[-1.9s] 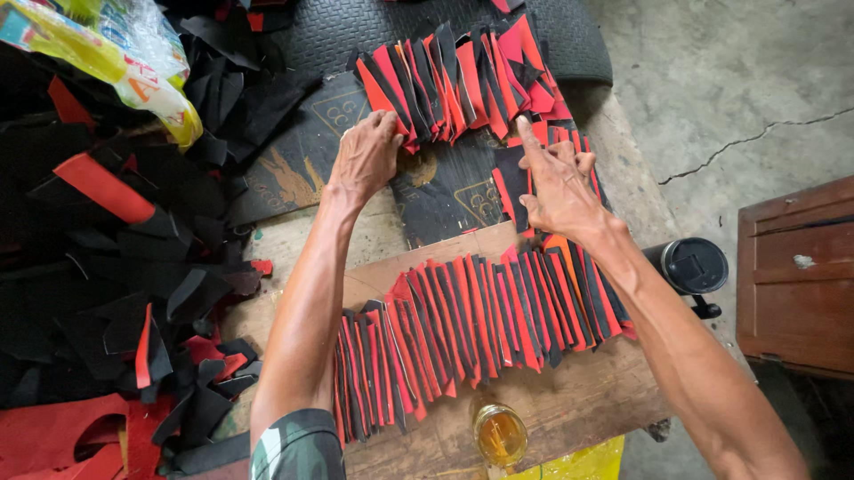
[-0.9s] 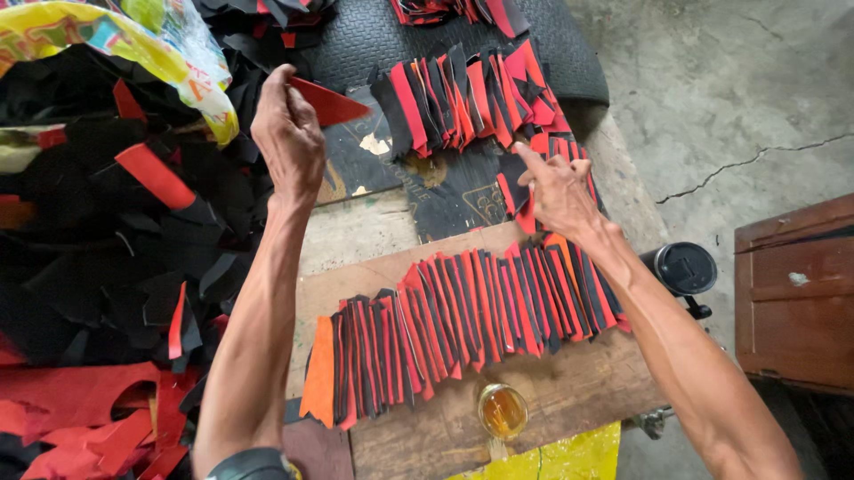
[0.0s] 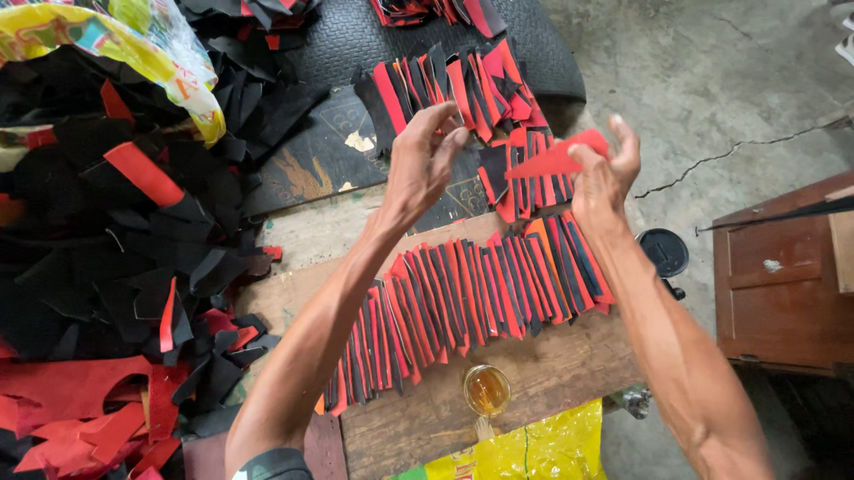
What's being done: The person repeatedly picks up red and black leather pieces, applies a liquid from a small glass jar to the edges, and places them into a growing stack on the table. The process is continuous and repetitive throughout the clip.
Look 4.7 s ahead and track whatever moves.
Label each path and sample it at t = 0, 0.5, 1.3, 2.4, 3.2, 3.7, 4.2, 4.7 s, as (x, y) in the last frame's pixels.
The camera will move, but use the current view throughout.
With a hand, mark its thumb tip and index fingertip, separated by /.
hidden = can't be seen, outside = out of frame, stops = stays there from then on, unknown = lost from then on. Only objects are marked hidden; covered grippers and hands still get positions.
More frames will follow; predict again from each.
tapered red leather piece: (560, 157) (478, 245) (369, 466) outside outside (431, 465) (418, 473) (403, 437)
left hand: (462, 131)/(455, 103) (459, 273)/(454, 255) (370, 476)/(368, 440) outside/(432, 445) outside/(431, 439) outside/(422, 411) outside/(403, 417) (417, 464)/(402, 411)
right hand: (574, 150)/(613, 113) (502, 240)/(530, 181) (509, 421)/(480, 404) (456, 476)/(452, 442) outside/(448, 447) outside outside (508, 419)/(469, 387)

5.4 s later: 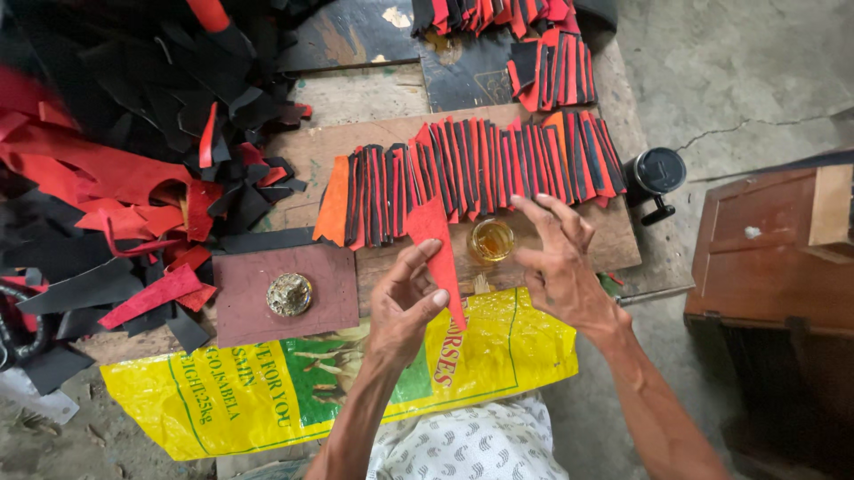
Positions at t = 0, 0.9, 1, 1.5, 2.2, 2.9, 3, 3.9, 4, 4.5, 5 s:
tapered red leather piece: (436, 251) (441, 243) (441, 240) (436, 239) (460, 252) (501, 37) (515, 32) (531, 67) (531, 68) (537, 66) (540, 71)
left hand: (448, 294)/(437, 243) (458, 299)/(442, 234) (458, 297)/(440, 233) (456, 297)/(433, 229) (448, 310)/(454, 250) (487, 69)/(489, 36) (506, 62)/(507, 32) (525, 86)/(526, 68) (523, 87)/(526, 68) (530, 92)/(531, 72) (533, 102)/(539, 76)
right hand: (535, 270)/(519, 263) (478, 312)/(475, 284) (475, 313)/(472, 286) (467, 322)/(471, 294) (491, 282)/(485, 239) (590, 101)/(606, 67) (570, 78)/(578, 58) (568, 94)/(578, 38) (567, 93)/(579, 36) (571, 100)/(582, 43) (581, 95)/(587, 47)

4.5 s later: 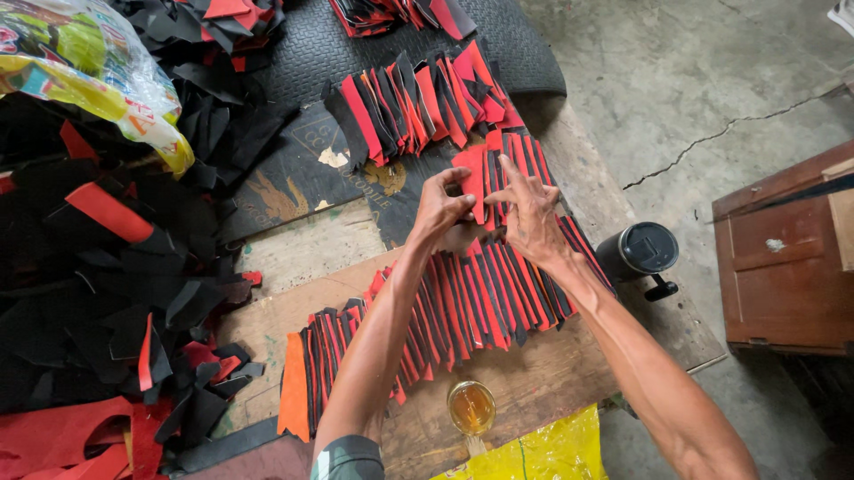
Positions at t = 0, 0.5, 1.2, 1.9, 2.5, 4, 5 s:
tapered red leather piece: (471, 175) (474, 181) (445, 193) stops
black leather strip: (344, 127) (344, 127) (350, 124) (283, 348) (383, 408) outside outside
left hand: (473, 198)/(469, 172) (478, 207)/(477, 179) (355, 167)/(355, 156) (262, 396)/(250, 374) outside/(376, 462) outside/(414, 475) outside/(410, 475)
right hand: (515, 207)/(507, 156) (522, 211)/(511, 170) (494, 263)/(484, 227) (509, 436)/(466, 420) (503, 451)/(465, 440) outside/(448, 471) outside

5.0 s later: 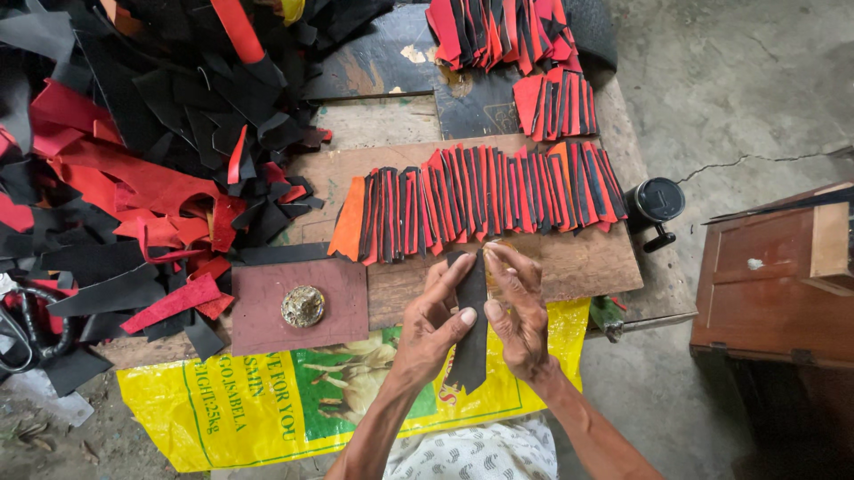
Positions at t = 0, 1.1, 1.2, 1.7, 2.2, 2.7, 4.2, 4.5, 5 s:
black leather strip: (468, 320) (451, 286) (456, 289) (443, 275) (441, 275) (432, 272) (484, 310) (479, 303) (473, 315)
left hand: (477, 316)/(469, 261) (466, 299)/(447, 242) (468, 306)/(451, 245) (467, 303)/(430, 228) (465, 301)/(431, 227) (450, 296)/(416, 227) (481, 330)/(469, 259) (479, 323)/(463, 255) (464, 339)/(467, 266)
right hand: (490, 306)/(490, 256) (492, 320)/(481, 290) (489, 322)/(481, 287) (485, 325)/(475, 283) (477, 327)/(473, 287) (476, 335)/(471, 312) (504, 289)/(493, 253) (491, 295)/(486, 257) (501, 276)/(492, 236)

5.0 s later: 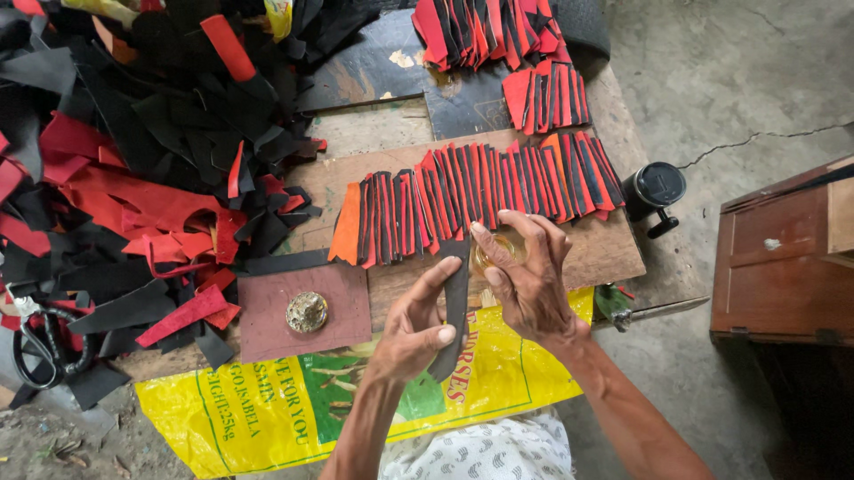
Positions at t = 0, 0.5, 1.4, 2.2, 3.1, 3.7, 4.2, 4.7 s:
black leather strip: (454, 308) (435, 304) (438, 271) (485, 102) (530, 104) (510, 97) stops
pinkish-red leather strip: (428, 29) (428, 29) (428, 29) (428, 29) (428, 29) (444, 19) (387, 3) (369, 225)
left hand: (455, 334)/(457, 261) (423, 325)/(441, 259) (446, 297)/(427, 230) (479, 115)/(484, 85) (526, 120)/(535, 92) (462, 56)/(451, 39) (364, 15)/(364, 3) (356, 180)/(356, 173)
right hand: (488, 269)/(477, 230) (509, 282)/(494, 262) (477, 338)/(470, 292) (530, 292)/(502, 275) (563, 160)/(559, 130) (556, 173)/(554, 142) (542, 220)/(522, 202) (521, 276)/(494, 257)

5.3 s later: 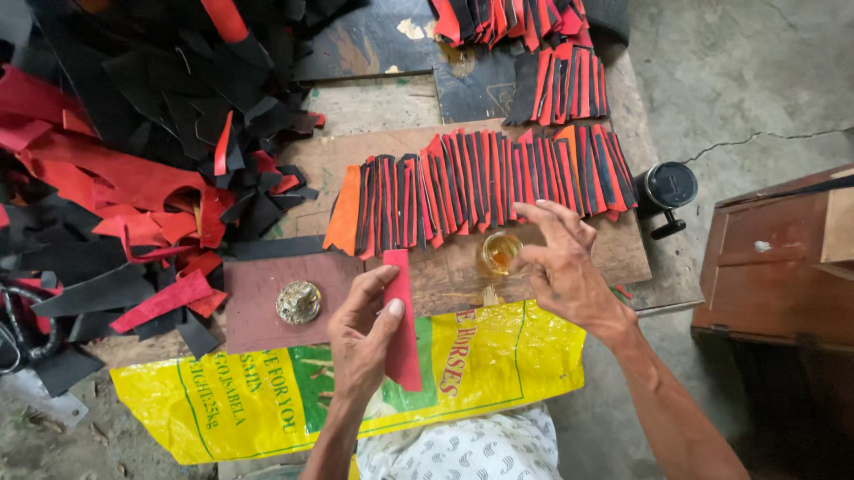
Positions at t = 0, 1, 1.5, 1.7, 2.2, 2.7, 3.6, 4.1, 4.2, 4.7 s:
pinkish-red leather strip: (402, 321) (447, 318) (476, 327) (477, 326) (470, 311) (471, 310) (442, 272) stops
left hand: (402, 307)/(395, 271) (447, 316)/(440, 267) (480, 326)/(473, 269) (480, 325)/(473, 268) (476, 310)/(458, 253) (472, 310)/(457, 252) (455, 298)/(435, 248) (460, 311)/(447, 264) (460, 311)/(448, 264) (455, 304)/(443, 256)
right hand: (539, 274)/(520, 264) (537, 288)/(511, 285) (499, 292)/(493, 259) (499, 298)/(492, 264) (500, 319)/(489, 295) (491, 319)/(484, 281) (530, 300)/(515, 284) (517, 286)/(507, 267) (509, 282)/(506, 267) (526, 298)/(503, 275)

